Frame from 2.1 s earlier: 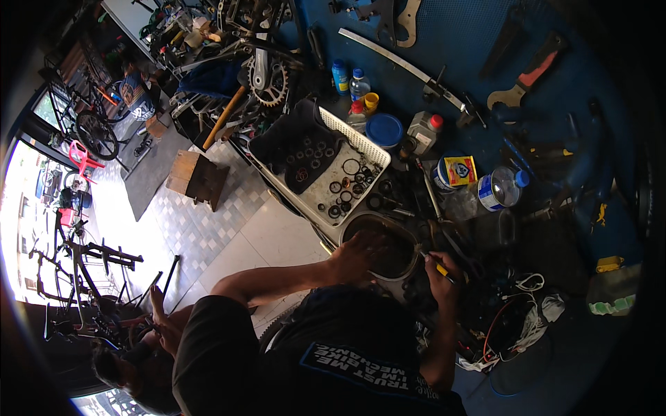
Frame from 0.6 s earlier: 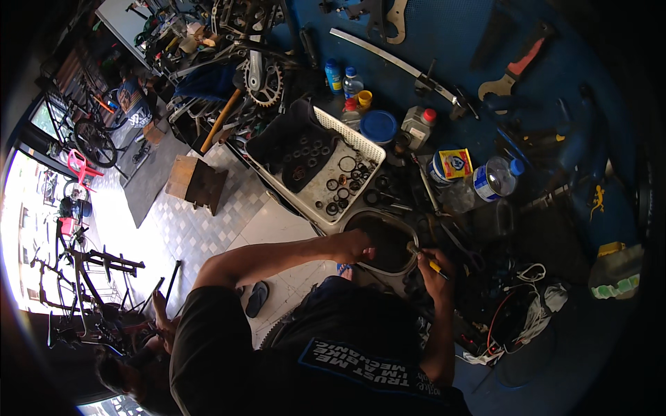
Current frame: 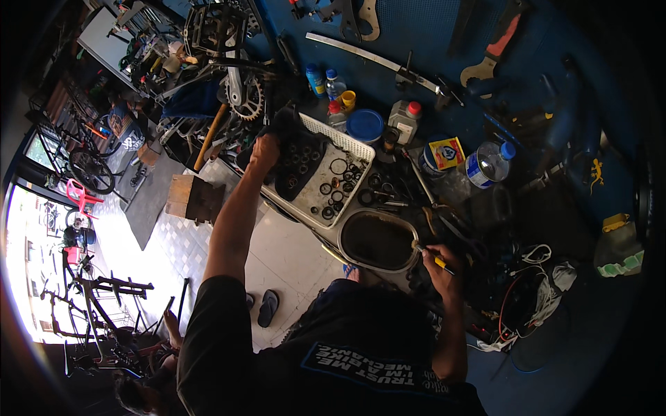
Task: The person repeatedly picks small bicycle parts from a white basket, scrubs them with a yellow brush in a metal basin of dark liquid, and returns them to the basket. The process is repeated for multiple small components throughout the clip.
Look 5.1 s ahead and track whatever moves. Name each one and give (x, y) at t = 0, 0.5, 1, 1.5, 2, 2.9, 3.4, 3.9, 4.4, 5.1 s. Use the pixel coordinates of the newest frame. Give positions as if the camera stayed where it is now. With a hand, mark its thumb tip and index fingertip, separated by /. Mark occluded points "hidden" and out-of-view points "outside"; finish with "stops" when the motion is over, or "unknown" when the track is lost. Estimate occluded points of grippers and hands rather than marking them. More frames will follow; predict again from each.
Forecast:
left hand: (275, 144)/(278, 140) (347, 218)/(352, 201) (361, 272)/(366, 247) (351, 263)/(353, 261) (362, 254)/(372, 249) (314, 177)/(320, 167) (378, 273)/(384, 242) (350, 268)/(354, 261) (357, 260)/(359, 259) (275, 146)/(278, 136)

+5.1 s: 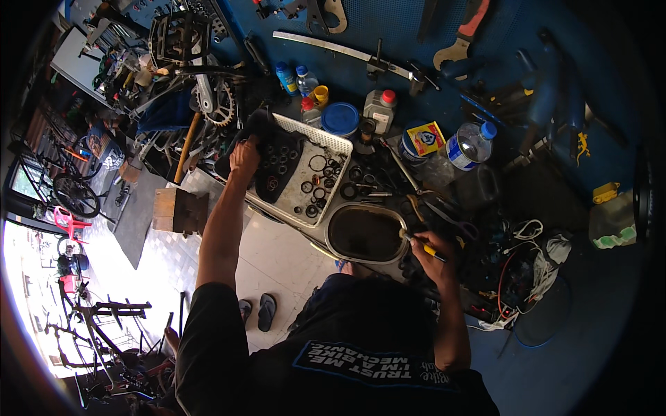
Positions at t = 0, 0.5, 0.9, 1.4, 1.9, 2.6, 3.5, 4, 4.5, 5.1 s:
yellow-handled brush: (426, 248) (420, 240) (421, 246) (422, 248) (422, 248) (421, 247) (419, 248) (420, 248) (397, 247) (394, 257)
left hand: (256, 148)/(257, 138) (377, 253)/(383, 229) (391, 279)/(399, 248) (384, 262)/(391, 226) (390, 260)/(396, 224) (357, 271)/(355, 249) (351, 258)/(355, 256) (354, 258)/(357, 256) (361, 254)/(360, 254) (362, 265)/(365, 258)
right hand: (412, 241)/(416, 237) (407, 235)/(410, 231) (408, 241)/(411, 236) (409, 242)/(412, 238) (409, 243)/(412, 238) (408, 240)/(411, 235) (406, 242)/(409, 237) (407, 242)/(410, 238) (403, 242)/(394, 229) (312, 149)/(308, 147)

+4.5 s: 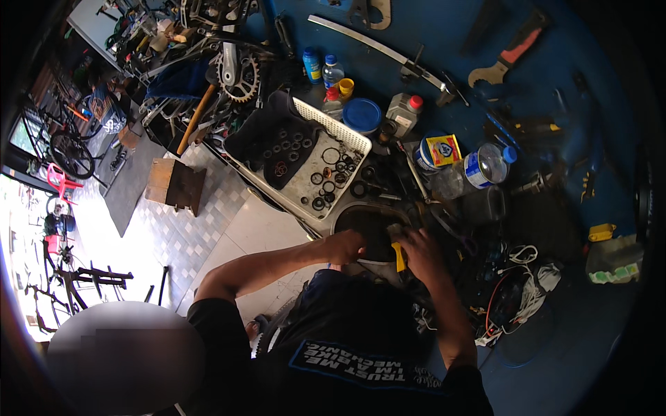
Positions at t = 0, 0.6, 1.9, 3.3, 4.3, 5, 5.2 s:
left hand: (359, 254)/(358, 254) (359, 265)/(362, 258) (370, 280)/(362, 259) (368, 285)/(366, 264) (372, 276)/(361, 265) stops
right hand: (403, 247)/(396, 233) (324, 140)/(320, 138) (307, 148)/(313, 139) (290, 148)/(289, 142) (286, 147)/(282, 142) (285, 154)/(284, 142) (290, 160)/(288, 148)

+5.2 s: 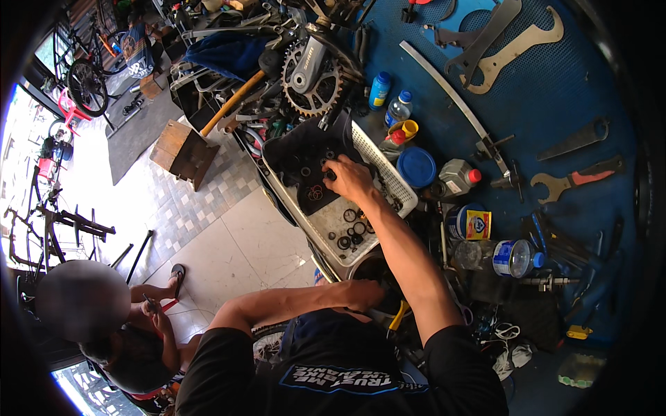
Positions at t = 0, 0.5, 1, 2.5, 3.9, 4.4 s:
small metal bearing ring: (330, 175) (347, 159) hidden hidden hidden hidden
left hand: (370, 320)/(361, 304) (371, 318)/(358, 304) (372, 316)/(359, 302) (370, 327)/(368, 303) (371, 232)/(376, 219) (386, 303)/(395, 269)
right hand: (324, 182)/(326, 168) (352, 162)/(349, 152) (353, 166)/(354, 161) (357, 179)/(368, 167) (410, 318)/(413, 303) (406, 318)/(408, 303)

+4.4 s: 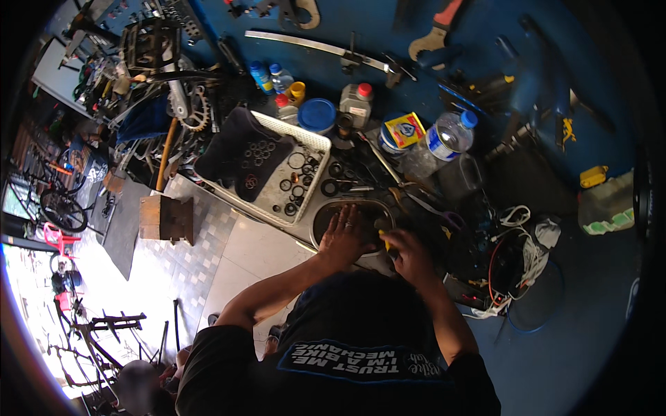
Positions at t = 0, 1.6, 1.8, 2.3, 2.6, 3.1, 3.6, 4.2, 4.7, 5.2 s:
yellow-handled brush: (387, 240) (403, 233) (402, 233) stops
left hand: (372, 248)/(361, 213) (374, 279)/(377, 245) (379, 273)/(384, 240) (349, 272)/(341, 245) (349, 257)/(333, 222) (356, 268)/(350, 240) (325, 258)/(326, 253) (327, 255)/(332, 253) (335, 250)/(338, 248) (282, 168)/(281, 164)
right hand: (393, 251)/(383, 237) (397, 239)/(399, 228) (396, 238)/(399, 227) stops

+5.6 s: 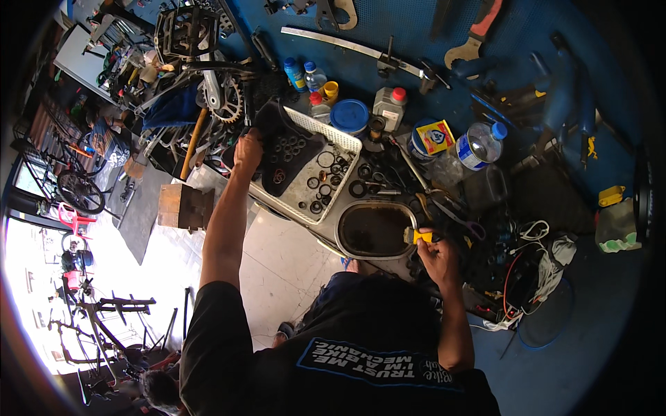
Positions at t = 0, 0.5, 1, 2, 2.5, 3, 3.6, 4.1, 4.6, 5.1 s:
left hand: (258, 141)/(259, 134) (312, 184)/(319, 170) (373, 267)/(378, 241) (395, 276)/(400, 238) (416, 267)/(407, 224) (385, 273)/(380, 231) (349, 262)/(354, 250) (347, 251)/(359, 248) (352, 251)/(361, 251) (330, 186)/(339, 175)

